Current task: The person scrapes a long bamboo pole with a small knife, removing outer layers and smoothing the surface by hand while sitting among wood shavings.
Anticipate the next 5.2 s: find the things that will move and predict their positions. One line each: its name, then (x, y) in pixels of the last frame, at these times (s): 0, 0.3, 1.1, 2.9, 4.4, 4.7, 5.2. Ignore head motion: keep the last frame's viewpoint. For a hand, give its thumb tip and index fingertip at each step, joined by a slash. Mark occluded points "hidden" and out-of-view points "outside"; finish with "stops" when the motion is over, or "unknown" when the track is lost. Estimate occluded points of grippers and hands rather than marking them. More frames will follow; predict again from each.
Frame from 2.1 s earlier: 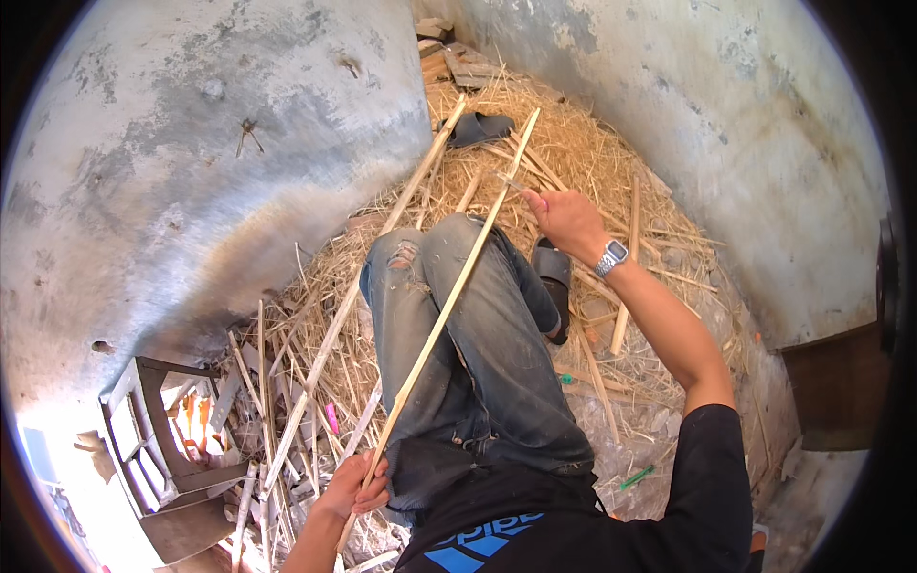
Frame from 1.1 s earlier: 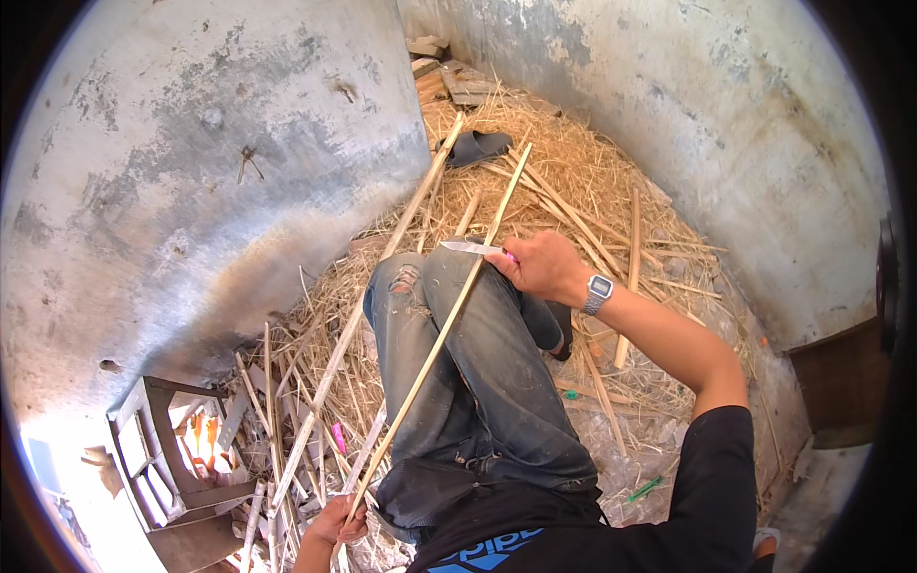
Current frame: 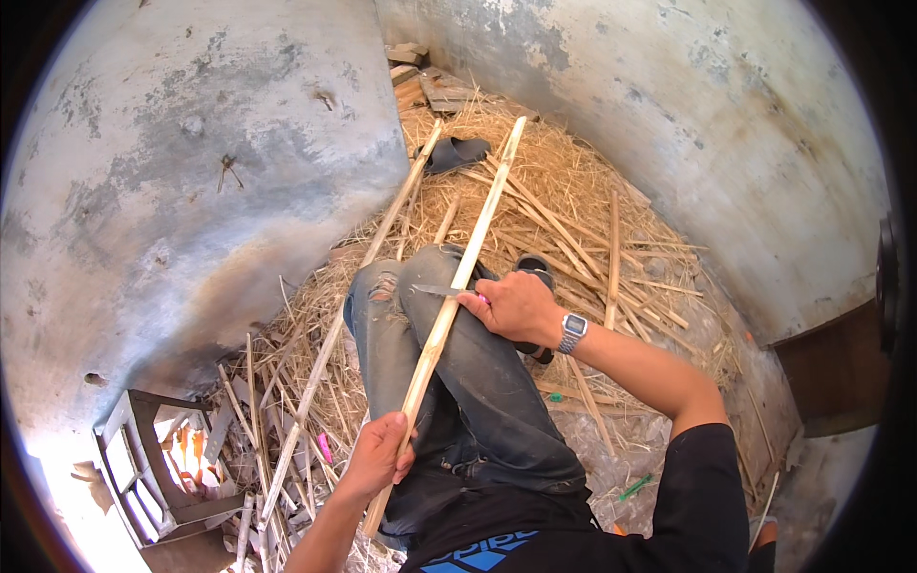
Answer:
long split bamboo strip: (446, 318) (442, 332) (452, 297) (436, 327) (438, 329) (439, 327) (446, 297)
small knife with pink handle: (458, 294) (515, 211) (466, 311) (528, 169) (501, 200) (472, 253) (465, 303)
left hand: (401, 413)/(415, 437) (381, 455)/(396, 478) (416, 372)/(429, 396) (358, 464)/(372, 492) (365, 463)/(378, 491) (377, 442)/(389, 473) (410, 369)/(422, 398)
right hand: (460, 299)/(496, 307) (507, 220)/(530, 240) (453, 312)/(486, 324) (512, 168)/(518, 174) (504, 201)/(512, 221) (478, 249)/(489, 266) (471, 300)/(482, 317)

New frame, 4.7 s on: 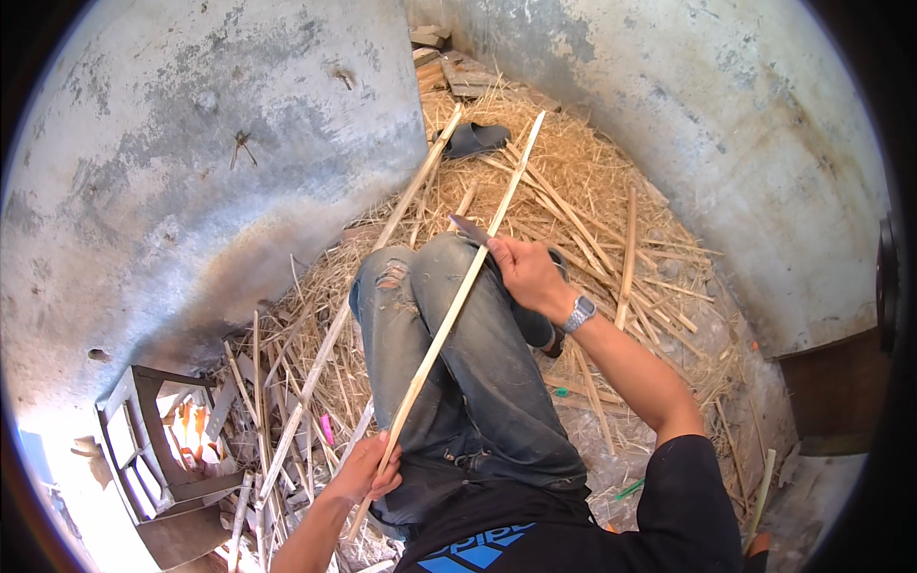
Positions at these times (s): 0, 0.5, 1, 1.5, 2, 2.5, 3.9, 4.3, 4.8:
long split bamboo strip: (451, 315) (460, 286) (467, 288) (450, 299) (452, 298) (468, 289) (476, 287) (470, 317) (474, 315)
small knife with pink handle: (489, 242) (479, 293) (507, 244) (521, 190) (473, 269) (476, 293) (524, 303) (549, 206) (517, 252)
left hand: (382, 429)/(392, 461) (420, 358)/(430, 388) (402, 383)/(412, 415) (364, 428)/(375, 456) (385, 409)/(394, 438) (425, 363)/(434, 395) (418, 372)/(424, 404) (391, 411)/(396, 445) (414, 394)/(418, 430)
right hand: (495, 238)/(505, 256) (486, 291)/(495, 308) (513, 244)/(522, 266) (524, 187)/(528, 207) (480, 268)/(490, 286) (482, 294)/(497, 314) (503, 324)/(520, 336) (555, 205)/(556, 229) (520, 258)/(520, 273)

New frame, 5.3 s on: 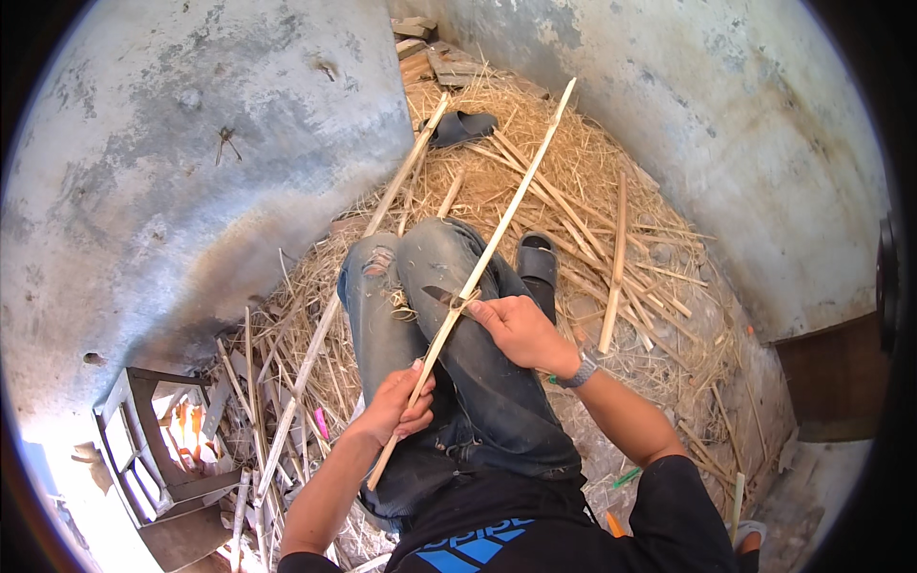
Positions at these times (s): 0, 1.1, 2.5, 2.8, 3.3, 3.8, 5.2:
long split bamboo strip: (474, 278) (461, 284) (456, 295) (478, 267) (449, 302) (471, 274) (480, 256)
small knife with pink handle: (466, 304) (459, 290) (487, 247) (464, 303) (517, 191) (475, 312) (457, 399)
left hand: (416, 357)/(423, 393) (411, 367)/(412, 399) (400, 374)/(405, 412) (415, 354)/(420, 391) (371, 409)/(366, 439) (411, 356)/(417, 391) (429, 341)/(429, 372)
right hand: (474, 304)/(486, 326) (469, 278)/(470, 290) (498, 247)/(499, 268) (477, 304)/(486, 323) (521, 193)/(526, 216) (483, 312)/(500, 333) (448, 412)/(455, 401)

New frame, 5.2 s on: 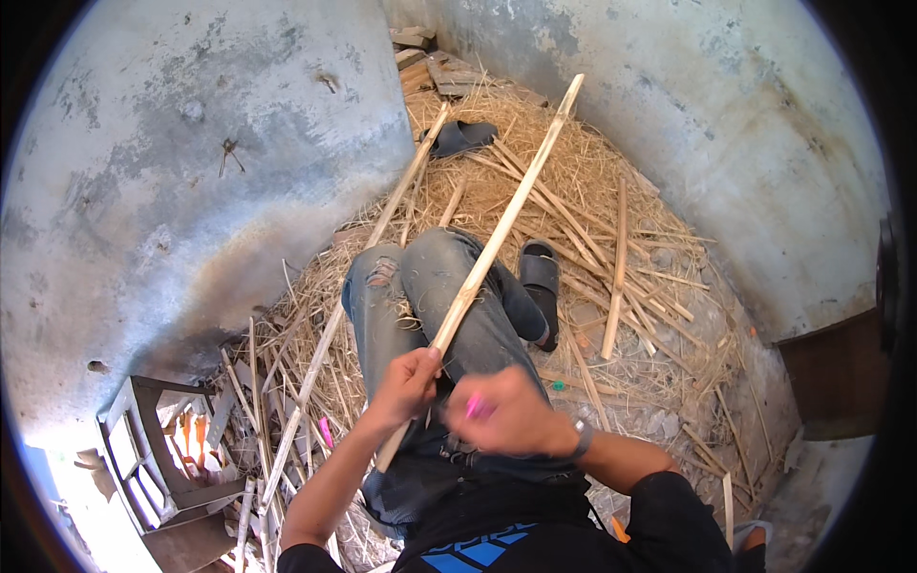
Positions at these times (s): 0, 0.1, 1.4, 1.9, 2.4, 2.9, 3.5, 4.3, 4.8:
long split bamboo strip: (483, 265) (476, 269) (474, 270) (475, 272) (473, 273) (477, 276) (429, 143) (451, 112) (464, 111)
small knife with pink handle: (461, 405) (516, 325) (470, 287) (469, 296) (471, 301) (487, 304) (414, 187) (480, 94) (456, 134)
left hand: (433, 349)/(433, 379) (417, 362)/(415, 391) (414, 389)/(403, 404) (425, 376)/(419, 396) (424, 375)/(423, 400) (426, 369)/(427, 394) (396, 278)/(389, 301) (421, 219)/(417, 237) (433, 221)/(423, 236)
right hand: (453, 418)/(460, 407) (486, 350)/(496, 340) (478, 291)/(489, 305) (478, 300)/(491, 317) (475, 303)/(501, 325) (493, 302)/(519, 331) (432, 192)/(446, 191) (489, 96)/(508, 116) (464, 135)/(484, 155)

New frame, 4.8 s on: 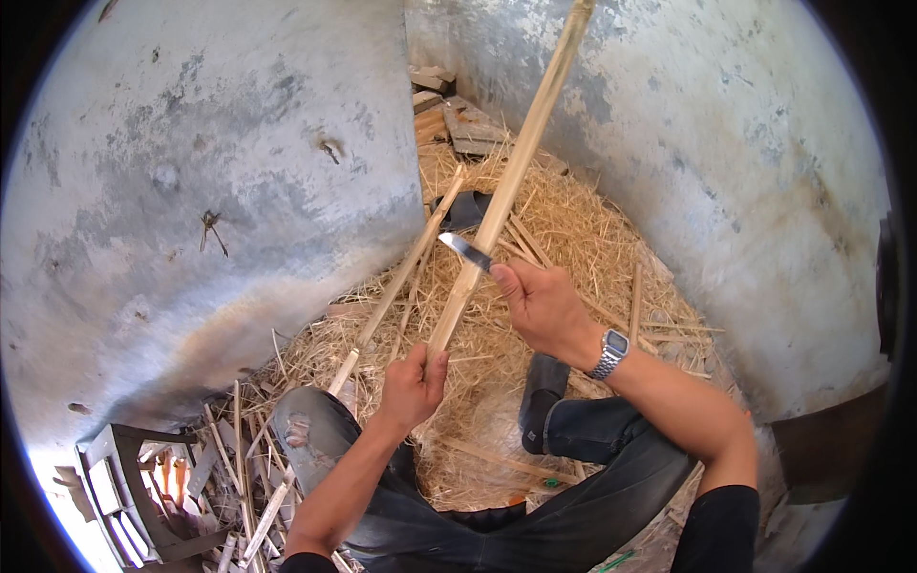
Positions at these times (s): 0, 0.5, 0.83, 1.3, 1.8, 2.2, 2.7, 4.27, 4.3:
long split bamboo strip: (494, 219) (484, 229) (478, 210) (519, 242) (533, 216) (544, 220) (465, 239) (452, 147) (453, 148)
small knife with pink handle: (486, 264) (469, 284) (520, 253) (559, 205) (635, 174) (649, 186) (605, 202) (576, 207) (592, 198)
left hand: (446, 357)/(433, 369) (440, 360)/(434, 373) (437, 361)/(426, 377) (451, 384)/(441, 394) (377, 331)/(368, 329) (447, 379)/(444, 358) (326, 314)/(348, 283) (451, 278)/(455, 257) (441, 260)/(444, 235)
right hand: (497, 271)/(516, 291) (478, 288)/(503, 322) (493, 274)/(504, 284) (524, 220)/(537, 245) (601, 161)/(602, 200) (620, 163)/(629, 202) (578, 186)/(581, 220) (594, 221)/(558, 247) (611, 214)/(569, 243)

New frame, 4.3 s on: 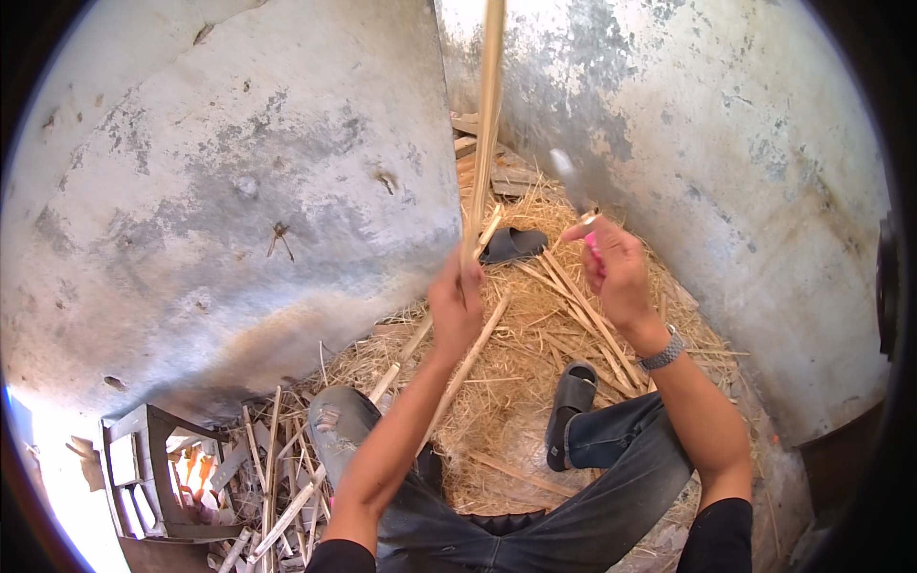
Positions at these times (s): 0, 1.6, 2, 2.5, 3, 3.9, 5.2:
long split bamboo strip: (481, 179) (473, 445) (467, 445) (473, 454) (471, 465) (463, 459) (493, 476)
small knife with pink handle: (583, 209) (547, 349) (492, 442) (559, 345) (559, 354) (559, 372) (577, 470)
left hand: (472, 267)/(475, 248) (448, 492)/(449, 502) (437, 491)/(445, 511) (441, 496)/(446, 517) (424, 521)/(428, 538) (425, 513)/(418, 518) (451, 537)/(452, 539)
right hand: (598, 219)/(569, 246) (540, 354)/(569, 373) (489, 446)/(531, 453) (548, 348)/(579, 370) (601, 293)/(606, 322) (542, 380)/(554, 388) (577, 487)/(592, 495)

